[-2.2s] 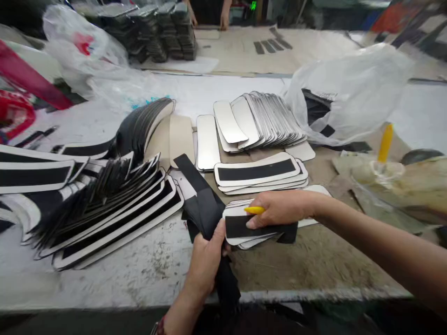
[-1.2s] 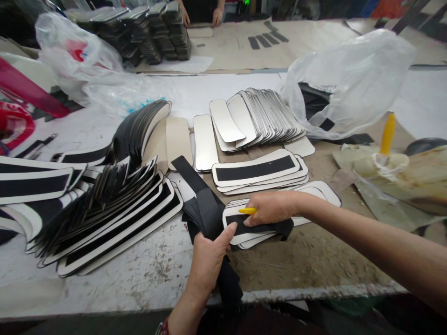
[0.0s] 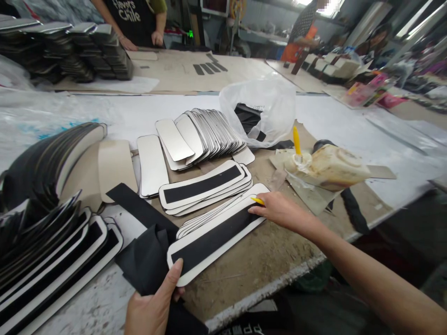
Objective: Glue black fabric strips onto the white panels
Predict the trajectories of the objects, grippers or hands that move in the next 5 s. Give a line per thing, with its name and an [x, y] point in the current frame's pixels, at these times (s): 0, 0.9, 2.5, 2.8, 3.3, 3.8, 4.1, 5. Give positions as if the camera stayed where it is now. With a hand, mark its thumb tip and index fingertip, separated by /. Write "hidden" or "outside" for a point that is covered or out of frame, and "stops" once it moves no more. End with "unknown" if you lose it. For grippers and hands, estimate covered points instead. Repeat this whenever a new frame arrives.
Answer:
yellow-handled glue brush: [258, 201] [271, 192] [294, 219] [308, 231] [308, 238] [304, 238] [307, 240] [300, 235]
bunch of black fabric strips: [150, 265] [146, 270] [143, 324] [150, 319] [145, 322] [145, 329] [145, 330] [147, 311]
white panel: [219, 234] [218, 237] [232, 266] [245, 263] [250, 267] [246, 271] [248, 272] [229, 279]
black fabric strip: [219, 236] [218, 237] [232, 266] [245, 263] [249, 266] [245, 271] [246, 272] [229, 279]
left hand: [184, 259]/[176, 270] [180, 264]/[173, 270] [186, 302]/[175, 297] [182, 299]/[180, 273] [179, 312]/[184, 284] [176, 321]/[183, 291] [175, 326]/[180, 292] [179, 309]/[171, 281]
right hand: [250, 208]/[258, 209] [264, 193]/[270, 198] [277, 223]/[282, 230] [284, 229]/[284, 231] [286, 240]/[282, 229] [282, 238]/[284, 236] [285, 243]/[289, 238] [278, 232]/[287, 239]

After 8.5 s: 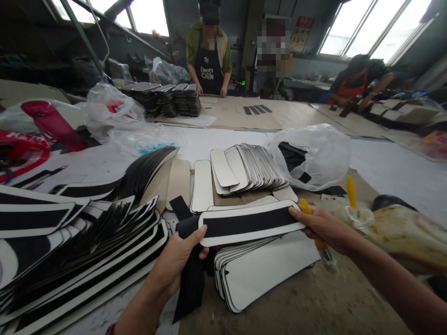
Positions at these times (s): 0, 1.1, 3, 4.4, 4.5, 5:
yellow-handled glue brush: [314, 228] [423, 208] outside [332, 272] [333, 269] [325, 276]
bunch of black fabric strips: [191, 251] hidden [192, 323] [199, 271] [198, 268] [195, 263]
white panel: [272, 265] [272, 265] [282, 326] [262, 274] [260, 272] [264, 272]
right hand: [288, 210]/[301, 221] [412, 193]/[403, 203] outside/[411, 332] [325, 264]/[319, 263] [323, 263]/[318, 262] [317, 272]/[305, 260]

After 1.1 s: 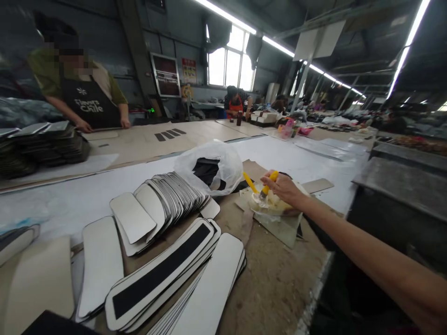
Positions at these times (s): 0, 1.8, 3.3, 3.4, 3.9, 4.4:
yellow-handled glue brush: [270, 182] [283, 300] [237, 276] [236, 273] [225, 293] [211, 332]
white panel: [213, 287] outside [192, 333] [191, 332] [193, 329] [196, 325]
right hand: [261, 176]/[264, 182] [288, 279]/[281, 286] [231, 273]/[230, 274] [230, 272]/[228, 273] [224, 290]/[210, 287] [212, 328]/outside

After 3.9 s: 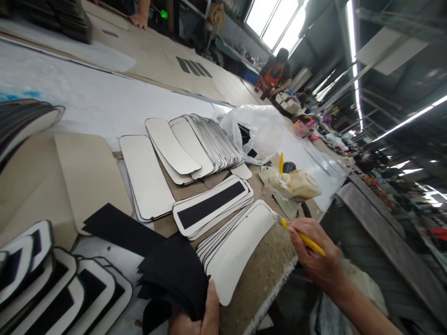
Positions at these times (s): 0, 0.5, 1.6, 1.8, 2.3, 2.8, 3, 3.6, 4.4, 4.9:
yellow-handled glue brush: [300, 235] [316, 254] [264, 305] [311, 303] outside [317, 279] [322, 271] [248, 250] [234, 248] [266, 212]
bunch of black fabric strips: [182, 289] [175, 287] outside outside outside outside outside [196, 319] [197, 303] [191, 307]
white panel: [251, 249] [255, 247] [255, 247] [255, 247] [255, 247] [255, 247] [255, 247] [255, 247] [253, 242] [240, 243]
black fabric strip: hidden hidden [233, 313] [277, 301] outside [303, 294] [307, 259] [254, 264] [249, 256] [246, 244]
right hand: [292, 233]/[287, 229] [315, 252]/[307, 262] [246, 325]/[256, 331] [288, 302]/[273, 288] outside [303, 276]/[287, 278] [311, 262]/[295, 254] [242, 266]/[259, 258] [239, 258]/[240, 250] [265, 218]/[266, 216]

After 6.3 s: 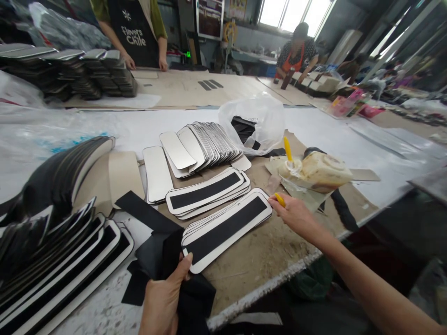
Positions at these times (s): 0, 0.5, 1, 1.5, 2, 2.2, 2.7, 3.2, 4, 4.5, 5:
yellow-handled glue brush: [280, 200] [280, 205] [290, 222] [282, 223] [294, 235] [290, 234] [293, 235] [309, 250] [324, 227] [228, 237] [270, 212]
bunch of black fabric strips: [162, 262] [163, 272] [143, 294] [140, 305] [145, 310] [145, 310] [148, 301] [170, 302] [147, 295] [159, 265] [158, 263]
white panel: [228, 230] [232, 229] [233, 233] [227, 249] [234, 253] [236, 249] [230, 257] [244, 270] [249, 263] stops
black fabric strip: [228, 230] [232, 230] [231, 235] [227, 251] [234, 255] [234, 252] [230, 259] [245, 271] [247, 264] stops
white panel: hidden hidden hidden [228, 233] [228, 233] [228, 233] [228, 233] [228, 233] [228, 233] [219, 234] [220, 236]
left hand: [192, 252]/[184, 256] [188, 257]/[181, 256] [169, 271]/[163, 255] [170, 286]/[160, 267] [169, 291]/[164, 267] [172, 292]/[169, 268] [181, 290]/[174, 273] [207, 295]/[196, 285] [176, 285]/[178, 306] [186, 255]/[184, 282] [187, 258]/[186, 284]
right hand: [270, 200]/[270, 205] [261, 206]/[273, 213] [269, 213]/[275, 217] [263, 228]/[274, 236] [269, 227]/[282, 233] [272, 224]/[282, 229] [277, 220]/[281, 234] [286, 239]/[294, 242] [310, 220]/[300, 222] [225, 227]/[226, 230] [264, 210]/[263, 210]

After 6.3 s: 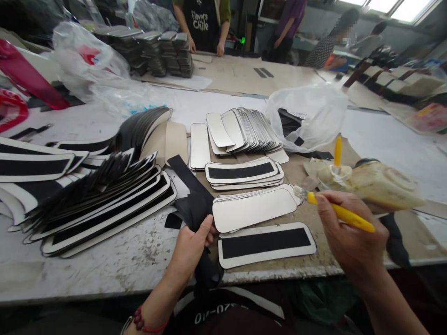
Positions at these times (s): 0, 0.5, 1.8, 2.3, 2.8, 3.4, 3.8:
yellow-handled glue brush: [335, 210] [242, 231] [298, 224] [366, 222] [353, 235] [236, 210] [234, 204]
bunch of black fabric strips: [194, 216] [193, 246] [209, 240] hidden hidden [197, 217] [197, 213]
black fabric strip: hidden hidden [271, 206] [336, 200] [312, 233] [254, 231] [245, 227]
left hand: [211, 216]/[212, 230] [216, 242]/[224, 258] [228, 248]/[226, 244] unknown
right hand: [321, 203]/[319, 200] [214, 237]/[224, 242] [288, 192]/[276, 195] [367, 178]/[346, 187] [318, 226]/[316, 233] [227, 218]/[240, 224] [223, 214]/[229, 221]

